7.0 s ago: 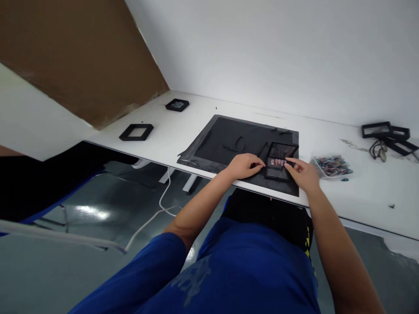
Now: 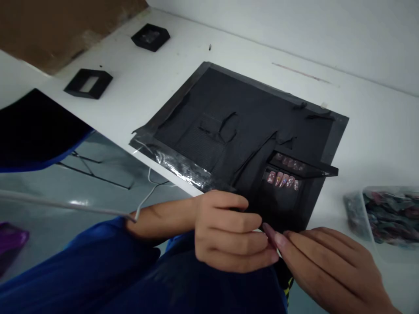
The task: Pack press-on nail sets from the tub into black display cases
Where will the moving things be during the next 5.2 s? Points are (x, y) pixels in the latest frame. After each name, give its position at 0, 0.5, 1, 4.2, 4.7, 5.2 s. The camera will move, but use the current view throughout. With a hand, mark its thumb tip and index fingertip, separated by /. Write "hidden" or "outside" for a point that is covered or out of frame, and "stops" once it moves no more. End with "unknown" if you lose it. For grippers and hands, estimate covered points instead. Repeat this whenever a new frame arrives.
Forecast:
pink press-on nail: (269, 231) (276, 220) (267, 197) (269, 188) stops
left hand: (264, 237)/(266, 219) (268, 234)/(273, 233) (258, 213)/(268, 203) (263, 203)/(269, 194) (270, 237)/(270, 207) (266, 277)/(265, 234)
right hand: (296, 285)/(285, 251) (295, 250)/(280, 243) (274, 210)/(268, 210) unknown

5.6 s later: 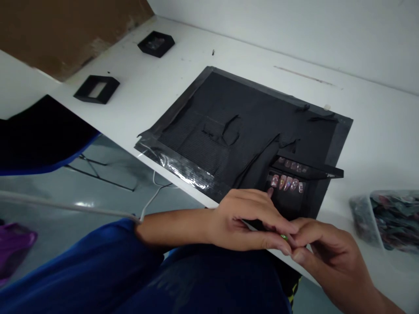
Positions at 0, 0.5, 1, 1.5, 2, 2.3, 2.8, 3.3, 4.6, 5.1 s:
press-on nail with neon green charm: (287, 238) (287, 245) (291, 241) (294, 243) (301, 226) (286, 213) (283, 206) (282, 203) (274, 193) (276, 194)
left hand: (292, 251)/(296, 242) (286, 267)/(290, 235) (287, 251)/(274, 224) (286, 259)/(283, 241) (285, 229)/(285, 225) (261, 215)/(264, 196) (264, 213)/(271, 194) (264, 209)/(270, 191) unknown
right hand: (286, 251)/(288, 253) (283, 267)/(284, 233) (287, 255)/(282, 232) (287, 256)/(286, 239) (295, 232)/(296, 214) (285, 223)/(286, 203) (292, 216)/(288, 204) (295, 211)/(293, 206) (281, 219)/(278, 197) (284, 217)/(276, 196)

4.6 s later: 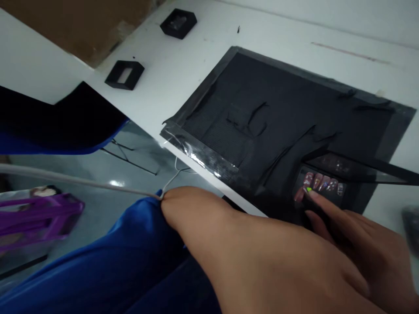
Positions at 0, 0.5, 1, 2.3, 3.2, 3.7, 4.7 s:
press-on nail with neon green charm: (308, 191) (310, 192) (311, 195) (312, 201) (310, 203) (311, 200) (314, 200)
right hand: (315, 221)/(313, 195) (318, 219)/(311, 195) (315, 215)/(320, 200) (324, 206)/(326, 204) (319, 211)/(322, 201) (322, 209)/(325, 203) (319, 213)/(326, 216)

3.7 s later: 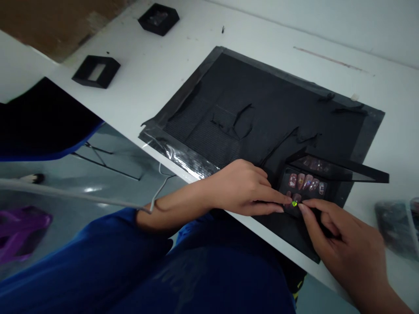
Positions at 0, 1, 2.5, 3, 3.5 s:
left hand: (282, 212)/(290, 204) (285, 208)/(290, 192) (288, 210)/(296, 198) (289, 209)/(297, 197) (288, 210)/(296, 204)
right hand: (305, 210)/(308, 204) (302, 214)/(310, 216) (304, 226)/(300, 213) unknown

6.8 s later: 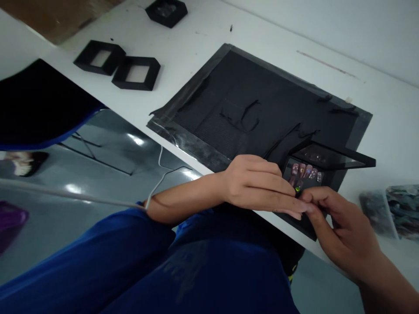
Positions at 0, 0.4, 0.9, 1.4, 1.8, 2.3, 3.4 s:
silver glitter press-on nail: (304, 208) hidden hidden hidden (225, 110) stops
purple and gold press-on nail: hidden hidden (355, 195) (369, 192) (361, 190) (342, 196) hidden
left hand: (296, 218)/(294, 209) (291, 213)/(282, 200) (254, 155)/(250, 146) (231, 107)/(219, 109) (296, 188)/(303, 155) (342, 206)/(345, 192) (299, 211)/(339, 182)
right hand: (304, 206)/(298, 208) (315, 206)/(314, 201) (347, 192)/(341, 196) (355, 194)/(355, 198) (351, 193)/(348, 198) (338, 190)/(329, 208) unknown

